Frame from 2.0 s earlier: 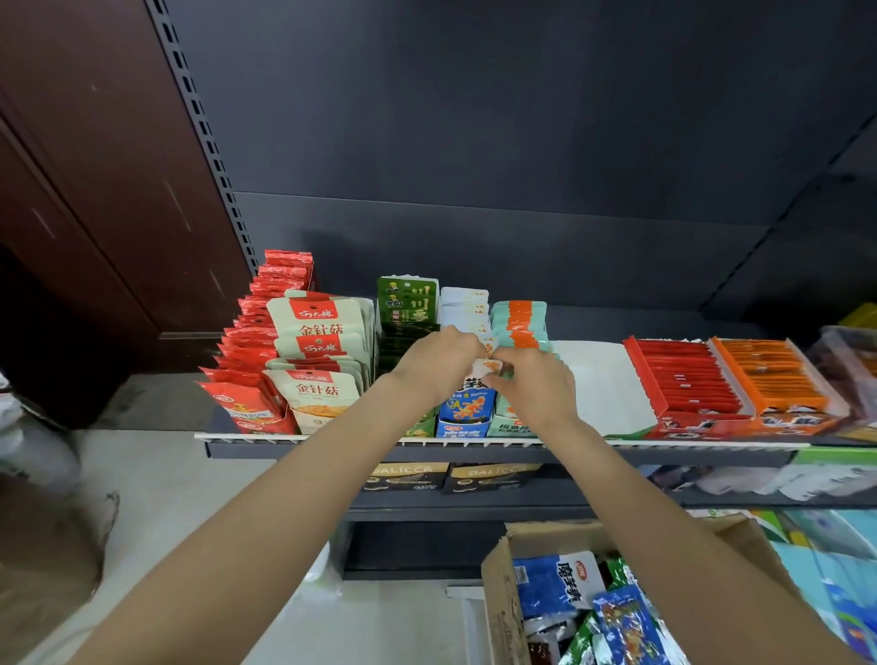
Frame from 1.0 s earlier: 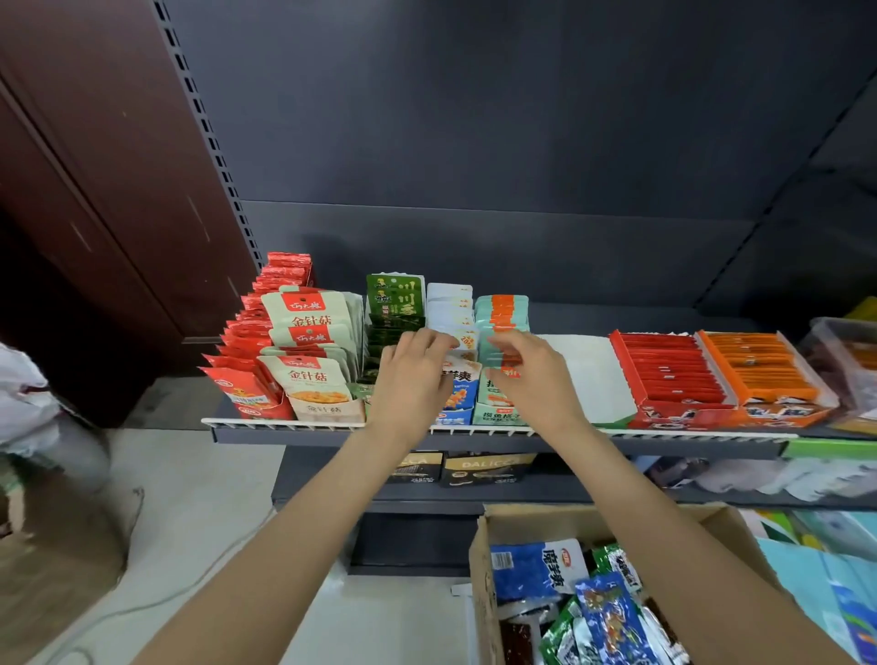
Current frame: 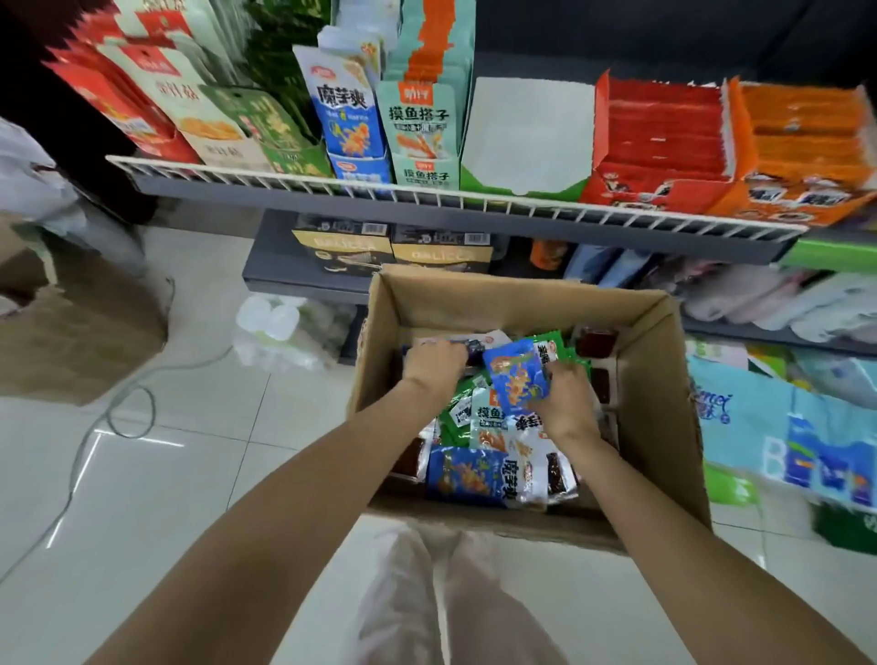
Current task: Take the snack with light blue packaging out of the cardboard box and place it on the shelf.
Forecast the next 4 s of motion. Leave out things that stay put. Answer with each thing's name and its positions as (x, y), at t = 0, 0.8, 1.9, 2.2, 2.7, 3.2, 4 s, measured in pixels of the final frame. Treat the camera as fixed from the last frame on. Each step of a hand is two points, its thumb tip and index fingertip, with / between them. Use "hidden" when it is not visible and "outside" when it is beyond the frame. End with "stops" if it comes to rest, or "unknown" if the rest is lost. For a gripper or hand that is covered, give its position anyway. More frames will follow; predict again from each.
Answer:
blue and white snack packet: (466, 351) (432, 206) (323, 72) (331, 96) (338, 100) (344, 103) hidden
blue and white snack packet: (519, 387) (520, 215) (353, 99) (358, 116) (362, 122) (372, 122) (351, 119)
left hand: (441, 355)/(448, 348) (437, 184)/(421, 156) (301, 61)/(308, 20) (309, 76)/(305, 74) (301, 63)/(327, 69) (326, 97)/(345, 55) (468, 389)/(459, 358)
right hand: (525, 400)/(540, 367) (534, 171)/(559, 151) (332, 97)/(351, 83) (336, 106)/(352, 84) (348, 102)/(359, 103) (354, 111)/(355, 76) (497, 413)/(518, 350)

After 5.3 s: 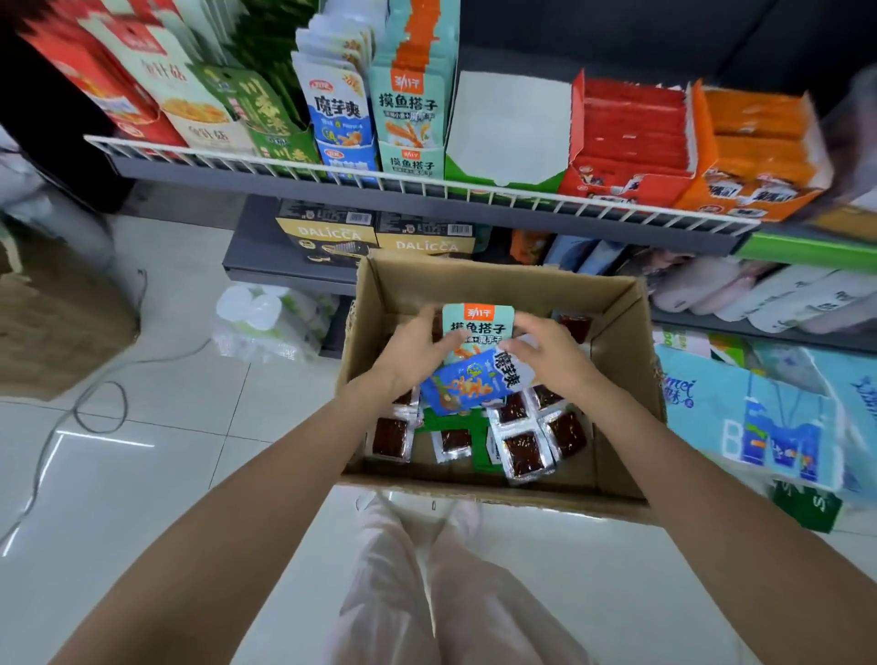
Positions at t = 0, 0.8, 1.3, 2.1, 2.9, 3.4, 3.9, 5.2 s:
blue and white snack packet: (477, 378) (385, 106) (297, 79) (282, 76) (304, 97) (331, 116) (327, 110) (332, 117)
light blue snack packet with orange label: (476, 333) (238, 39) outside outside outside outside outside (389, 7)
left hand: (464, 329)/(455, 314) (241, 38)/(246, 38) outside outside outside outside outside outside
right hand: (499, 337)/(490, 327) (381, 72)/(398, 93) (327, 85)/(280, 31) (317, 60)/(296, 57) (307, 104)/(313, 93) (330, 119)/(352, 116) (338, 107)/(342, 106) (422, 0)/outside

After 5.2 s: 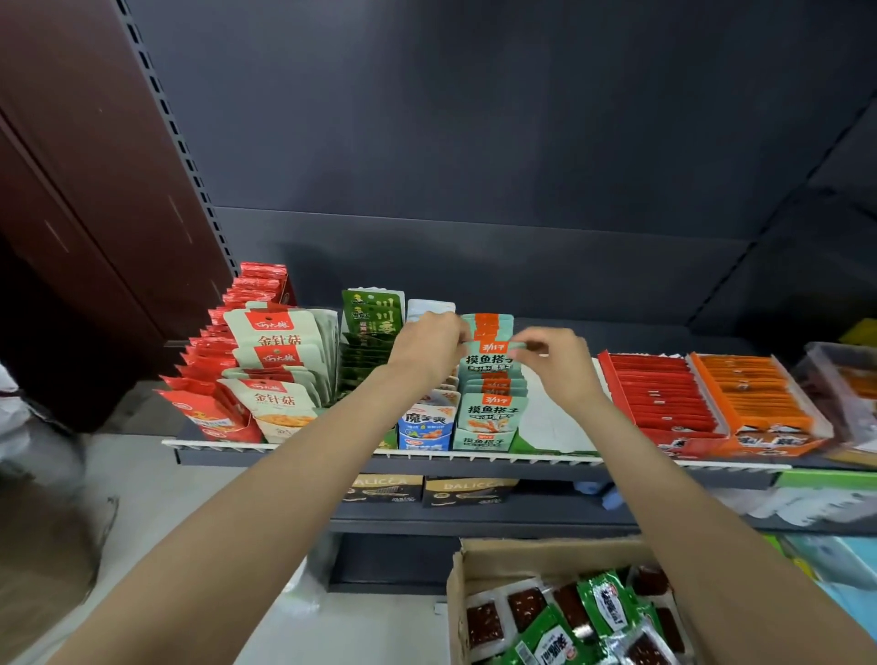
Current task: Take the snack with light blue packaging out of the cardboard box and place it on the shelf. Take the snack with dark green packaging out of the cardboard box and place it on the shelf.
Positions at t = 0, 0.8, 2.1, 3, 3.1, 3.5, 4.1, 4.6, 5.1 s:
green snack packets: hidden hidden (651, 620) (661, 583) (650, 571) (591, 499) (612, 457) (608, 366) (574, 374)
left hand: (465, 335)/(469, 332) (540, 434)/(537, 430) (591, 598)/(568, 578) (648, 552)/(677, 551) (637, 550)/(662, 556) (547, 497)/(579, 500) (585, 466)/(584, 434) (576, 338)/(592, 342) (543, 352)/(553, 348)
right hand: (509, 348)/(507, 341) (577, 434)/(555, 424) (661, 585)/(644, 575) (658, 529)/(630, 522) (651, 519)/(618, 515) (612, 457)/(577, 465) (615, 450)/(615, 422) (621, 376)/(621, 361) (590, 363)/(584, 349)

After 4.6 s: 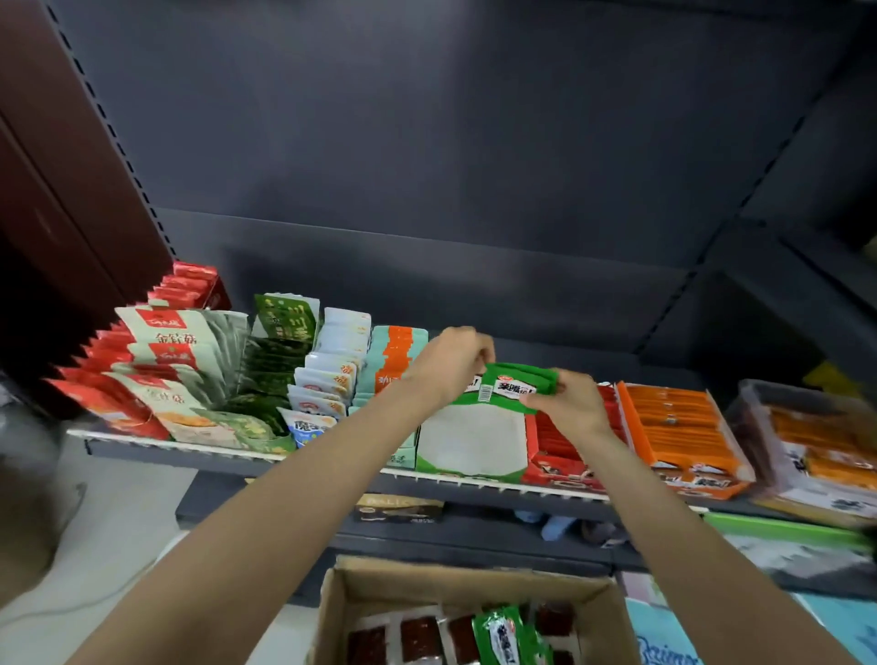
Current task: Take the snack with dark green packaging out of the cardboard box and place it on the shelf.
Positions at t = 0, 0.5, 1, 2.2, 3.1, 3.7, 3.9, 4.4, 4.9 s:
green snack packets: (504, 387) (488, 393) (488, 396) (473, 400) (473, 400) (473, 400) (473, 400) hidden hidden
green snack packets: hidden hidden hidden outside (457, 648) (480, 547) (507, 518) (494, 419) (487, 403)
left hand: (471, 355)/(489, 360) (456, 368)/(468, 365) (456, 376)/(468, 366) outside/(449, 642) (420, 584)/(406, 552) (485, 550)/(457, 501) (509, 524)/(454, 442) (452, 387)/(454, 374) (448, 373)/(460, 362)
right hand: (520, 398)/(523, 383) (504, 383)/(503, 369) (509, 388)/(502, 375) outside/(516, 626) (508, 608)/(496, 590) (509, 527)/(496, 518) (499, 521)/(502, 487) (511, 423)/(505, 409) (498, 393)/(486, 372)

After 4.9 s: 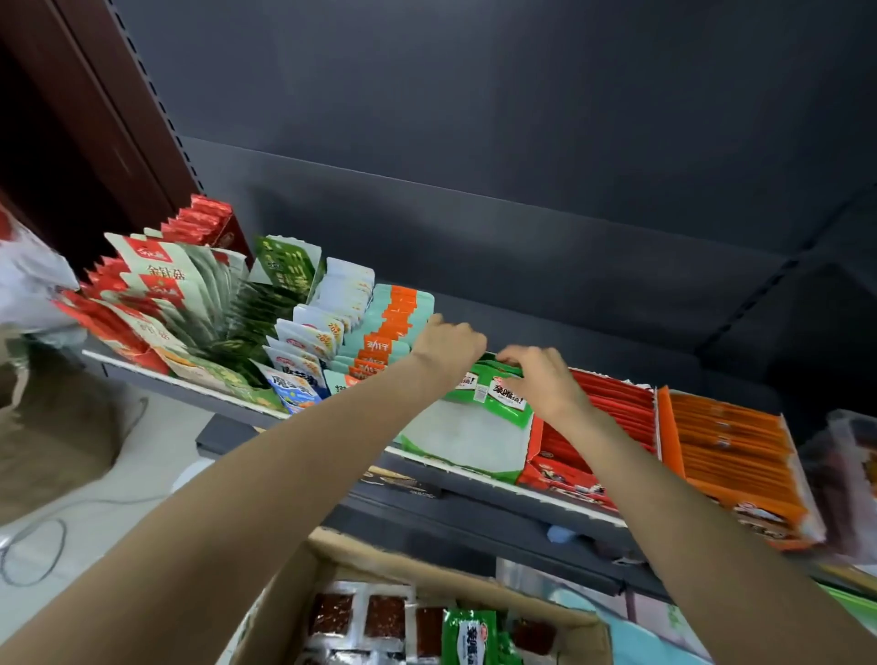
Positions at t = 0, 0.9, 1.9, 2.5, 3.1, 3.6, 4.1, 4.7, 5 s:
green snack packets: (489, 389) (489, 386) (472, 389) (472, 389) (472, 389) (472, 389) (472, 389) hidden hidden
green snack packets: hidden hidden (453, 648) (458, 621) (424, 599) (403, 586) (455, 494) (524, 446) (508, 399)
left hand: (451, 349)/(469, 338) (452, 369)/(466, 349) outside/(433, 592) (401, 639)/(387, 637) (402, 573)/(415, 564) (393, 512)/(394, 506) (427, 469)/(422, 420) (512, 407)/(520, 386) (478, 362)/(508, 331)
right hand: (505, 380)/(497, 354) (522, 383)/(506, 357) outside/(496, 644) (488, 639)/(490, 610) (428, 586)/(418, 536) (393, 553)/(388, 531) (456, 486)/(452, 460) (495, 396)/(485, 378) (507, 396)/(497, 370)

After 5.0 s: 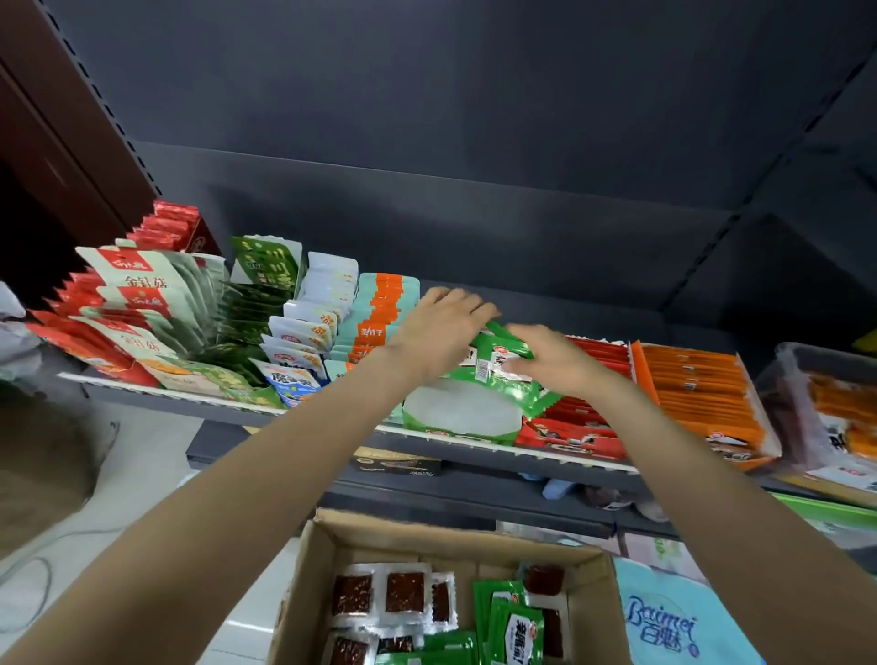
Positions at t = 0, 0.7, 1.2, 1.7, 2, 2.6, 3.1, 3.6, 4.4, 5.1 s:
green snack packets: (500, 367) (476, 371) (475, 368) (466, 374) (466, 374) (466, 374) (466, 374) hidden hidden hidden
green snack packets: (513, 631) (513, 631) (513, 631) (513, 631) (513, 631) (490, 587) (490, 455) (482, 370) (470, 362) (467, 377)
left hand: (470, 336)/(494, 304) (445, 346)/(453, 334) (445, 358)/(456, 335) (461, 552)/(458, 540) (429, 637)/(439, 580) (447, 591)/(446, 580) (398, 429)/(395, 454) (424, 357)/(415, 317) (437, 346)/(448, 338) (443, 427)/(458, 412)
right hand: (500, 364)/(488, 342) (499, 357)/(472, 337) (489, 363)/(476, 333) (491, 533)/(484, 520) (499, 656)/(526, 587) (471, 615)/(473, 602) (504, 485)/(507, 468) (463, 380)/(478, 368) (492, 364)/(479, 354) (493, 421)/(483, 411)

